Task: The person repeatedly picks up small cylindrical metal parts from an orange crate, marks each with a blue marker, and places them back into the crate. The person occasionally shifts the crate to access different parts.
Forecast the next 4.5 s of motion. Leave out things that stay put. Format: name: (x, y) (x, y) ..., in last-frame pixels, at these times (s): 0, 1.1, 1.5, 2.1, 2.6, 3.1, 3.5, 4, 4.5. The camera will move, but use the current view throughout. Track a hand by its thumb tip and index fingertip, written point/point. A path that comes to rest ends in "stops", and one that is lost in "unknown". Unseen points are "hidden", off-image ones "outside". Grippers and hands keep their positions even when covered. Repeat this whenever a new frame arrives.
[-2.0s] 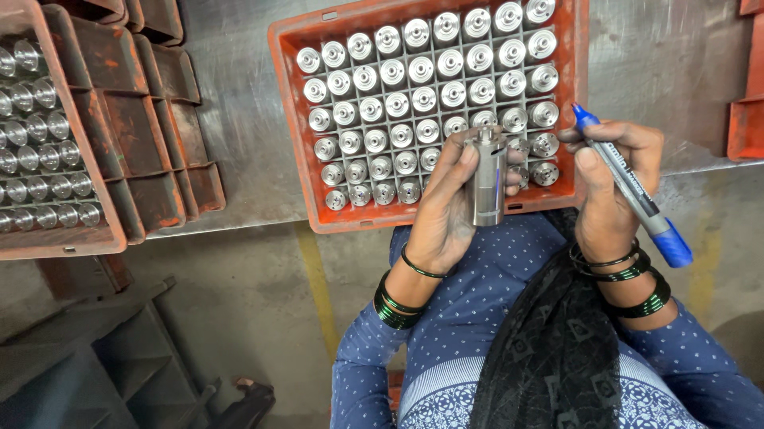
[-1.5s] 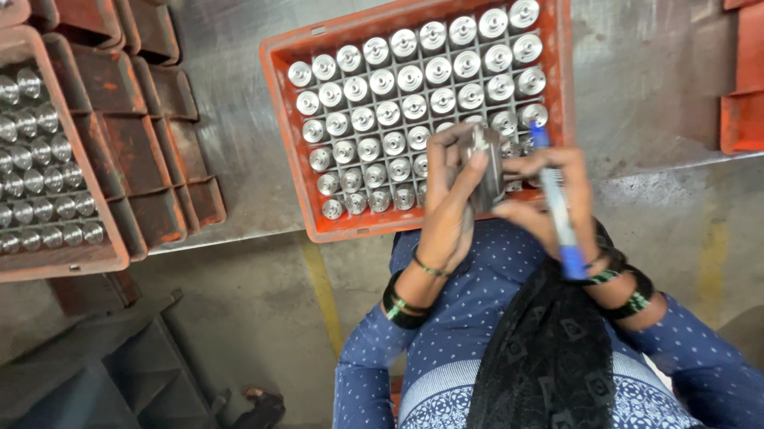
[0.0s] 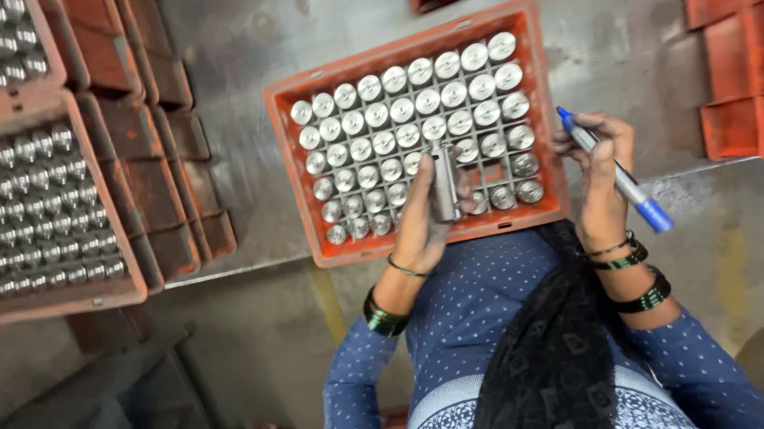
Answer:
blue permanent marker: (614, 169) (617, 200) (623, 212) (581, 282) (594, 258) (589, 176) (538, 177) (562, 271) (597, 271)
cylindrical metal part: (444, 184) (455, 192) (464, 209) (459, 214) (467, 211) (455, 185) (447, 179) hidden hidden
cylindrical metal part: (524, 166) (524, 166) (524, 166) (524, 166) (524, 166) (524, 166) (520, 164) (468, 196) (466, 215)
left hand: (424, 155)/(463, 153) (420, 172)/(454, 160) (439, 181)/(457, 169) (439, 177)/(469, 174) (447, 168)/(469, 174) (467, 194)/(450, 173) (455, 190)/(452, 171) (434, 163)/(480, 159) (452, 182)/(473, 176)
right hand: (602, 145)/(588, 124) (545, 197)/(554, 175) (549, 211)/(559, 190) (499, 246)/(512, 233) (510, 222)/(524, 215) (543, 159)/(555, 145) (521, 181)/(525, 155) (505, 287)/(531, 247) (511, 228)/(525, 217)

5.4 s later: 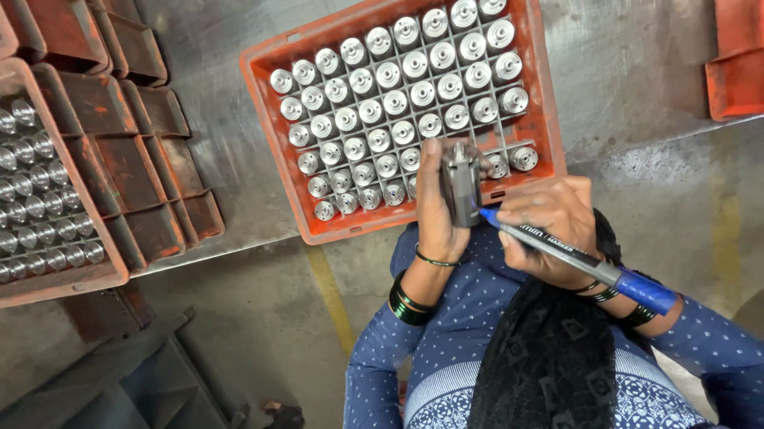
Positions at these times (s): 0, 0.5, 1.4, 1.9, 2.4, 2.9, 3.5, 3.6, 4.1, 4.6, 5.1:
blue permanent marker: (575, 259) (548, 164) (568, 194) (573, 210) (607, 214) (563, 258) (567, 235) (561, 248) (566, 167) (537, 163) (576, 215)
cylindrical metal part: (461, 185) (476, 151) hidden hidden hidden hidden hidden hidden hidden hidden hidden
cylindrical metal part: (495, 167) (495, 167) (480, 159) (462, 168) (447, 181) (451, 177) (456, 178) (453, 175) (490, 146) (493, 139) (493, 138)
cylindrical metal part: (523, 158) (523, 158) (523, 158) (523, 158) (523, 158) (523, 158) (523, 158) (523, 158) (523, 158) (520, 157) (467, 149)
left hand: (436, 145)/(463, 149) (482, 166)/(472, 135) (416, 130)/(454, 126) (437, 134)/(455, 128) (407, 141)/(456, 140) (424, 138)/(453, 139) (420, 132)/(458, 142) (423, 130)/(459, 141) (492, 163)/(487, 135) (498, 155)/(496, 123) (439, 114)/(489, 139)
right hand: (499, 223)/(511, 209) (501, 161)/(517, 140) (491, 218)/(535, 173) (515, 181)/(539, 152) (508, 199)/(522, 181) (480, 226)/(495, 205) (489, 205)/(502, 187) (485, 212)/(498, 195) (529, 166)/(547, 140) (514, 181)/(518, 133) (510, 224)/(541, 172)

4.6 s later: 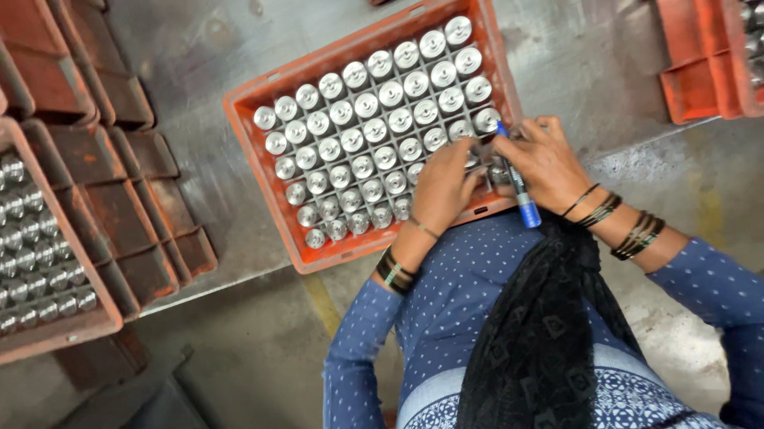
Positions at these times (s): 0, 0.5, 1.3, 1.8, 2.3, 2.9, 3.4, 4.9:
blue permanent marker: (517, 175) (554, 226) (548, 258) (575, 242) (549, 175) (529, 155) (568, 186) (554, 253)
cylindrical metal part: (499, 172) (447, 169) (450, 179) (458, 185) (482, 184) (493, 148) stops
cylindrical metal part: hidden hidden hidden hidden hidden (455, 191) (410, 175) (449, 173)
left hand: (479, 171)/(474, 141) (418, 138)/(467, 158) (436, 158)/(455, 142) (431, 148)/(454, 150) (468, 139)/(457, 119) (450, 191)/(464, 169) (379, 139)/(419, 133) (417, 137)/(449, 141)
right hand: (497, 194)/(496, 149) (494, 239)/(517, 187) (477, 224)/(490, 205) (490, 216)/(506, 196) (490, 174)/(521, 138) (503, 150)/(517, 129) (518, 164)/(540, 128) (477, 223)/(487, 205)

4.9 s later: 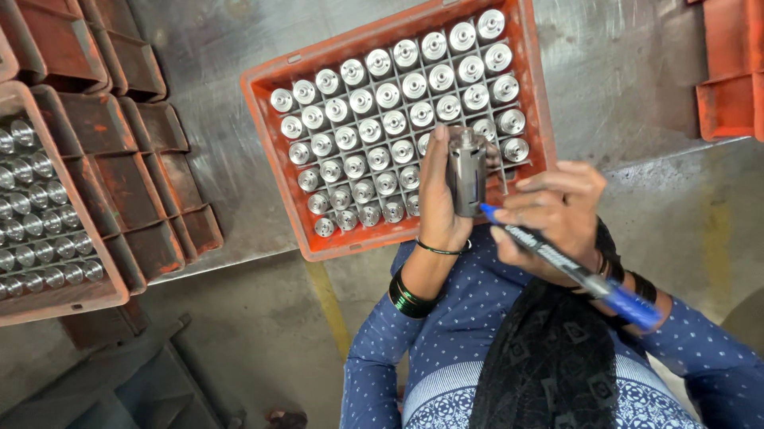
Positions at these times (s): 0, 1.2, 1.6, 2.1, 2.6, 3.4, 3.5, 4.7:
blue permanent marker: (568, 265) (563, 152) (546, 198) (571, 188) (555, 237) (555, 265) (563, 249) (582, 196)
cylindrical metal part: (467, 173) (492, 184) (520, 180) stops
cylindrical metal part: hidden hidden (443, 199) (419, 207) (440, 189) (453, 185) (456, 185) (491, 184)
left hand: (437, 131)/(469, 139) (472, 159)/(474, 138) (434, 204)/(454, 190) (367, 230)/(380, 168) (420, 151)/(434, 150) (437, 146)/(453, 145) (434, 146)/(455, 148) (469, 198)/(454, 170)
right hand: (491, 226)/(504, 210) (512, 158)/(529, 131) (521, 203)/(530, 172) (521, 184)/(548, 151) (486, 215)/(501, 196) (483, 227)/(497, 211) (490, 217)/(504, 202) (513, 174)/(533, 162)

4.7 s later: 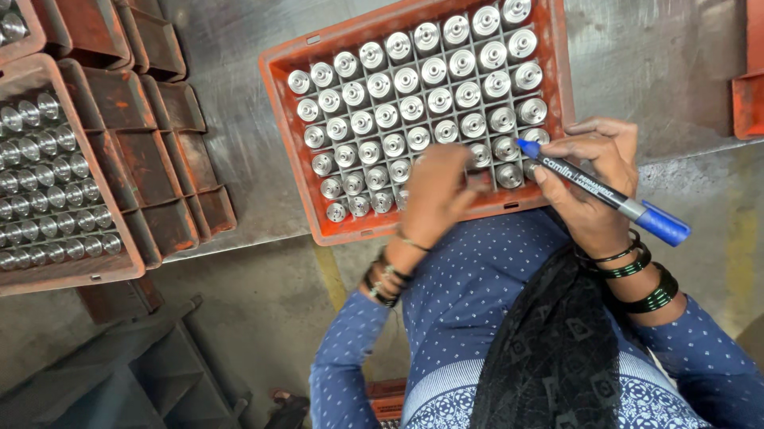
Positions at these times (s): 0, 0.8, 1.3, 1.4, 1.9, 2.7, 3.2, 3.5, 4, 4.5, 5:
blue permanent marker: (603, 191) (606, 194) (621, 239) (601, 251) (594, 241) (640, 217) (556, 189) (523, 188) (558, 160) (614, 242) (586, 249)
cylindrical metal part: hidden (423, 191) (465, 171) (465, 176) (472, 183) (476, 175) (490, 185) (488, 183) (479, 181) stops
cylindrical metal part: (406, 198) (406, 198) (406, 198) (406, 198) (406, 198) (406, 198) (406, 198) (410, 198) (382, 193) (460, 170) (468, 188)
left hand: (484, 189)/(470, 161) (399, 193)/(390, 174) (440, 132)/(474, 126) (444, 134)/(474, 130) (446, 140)/(480, 134) (498, 179)/(470, 160) (422, 204)/(394, 177) (422, 201)/(408, 170) (336, 178)/(368, 162) (431, 141)/(464, 125) (458, 146)/(466, 143)
right hand: (532, 166)/(553, 153) (536, 173)/(558, 158) (530, 213)/(551, 197) (517, 216)/(535, 205) (510, 216)/(526, 195) (551, 185)/(572, 173) (511, 184)/(525, 161) (499, 204)/(509, 173) (504, 166)/(536, 139) (520, 216)/(536, 193) (506, 215)/(518, 198)

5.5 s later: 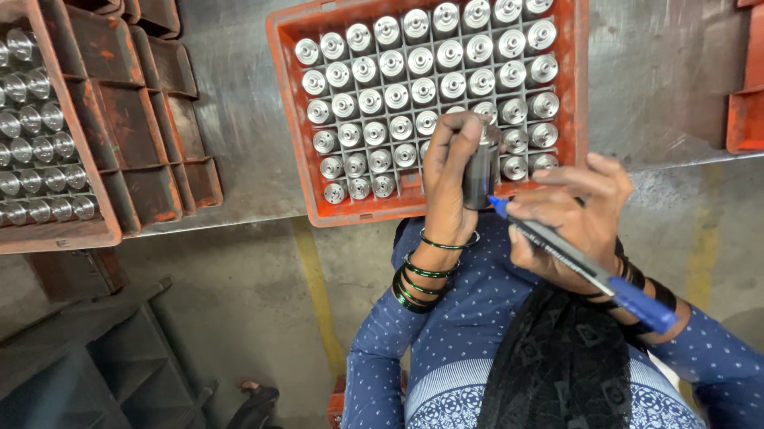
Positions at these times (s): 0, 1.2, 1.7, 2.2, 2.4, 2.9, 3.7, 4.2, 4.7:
blue permanent marker: (581, 262) (609, 196) (611, 186) (559, 223) (548, 223) (551, 243) (585, 191) (573, 187) (590, 180)
cylindrical metal part: (480, 167) (459, 175) stops
cylindrical metal part: (383, 186) (387, 185) (385, 172) (442, 159) (451, 162) (452, 164) (434, 179) stops
cylindrical metal part: (359, 188) (359, 188) (359, 188) (359, 188) (359, 188) (359, 188) (359, 188) (365, 186) (382, 153)
left hand: (465, 122)/(478, 121) (397, 191)/(383, 159) (358, 130)/(396, 122) (432, 128)/(440, 121) (444, 130)/(451, 120) (436, 122)/(456, 123) (431, 187)/(412, 167) (382, 189)/(362, 164) (358, 135)/(396, 132)
right hand: (508, 223)/(520, 202) (529, 172)/(549, 158) (527, 165)/(546, 147) (486, 194)/(500, 176) (482, 186)/(490, 170) (483, 207)/(491, 189) (508, 173)/(522, 156) (498, 176)/(510, 159) (512, 164)/(529, 149)

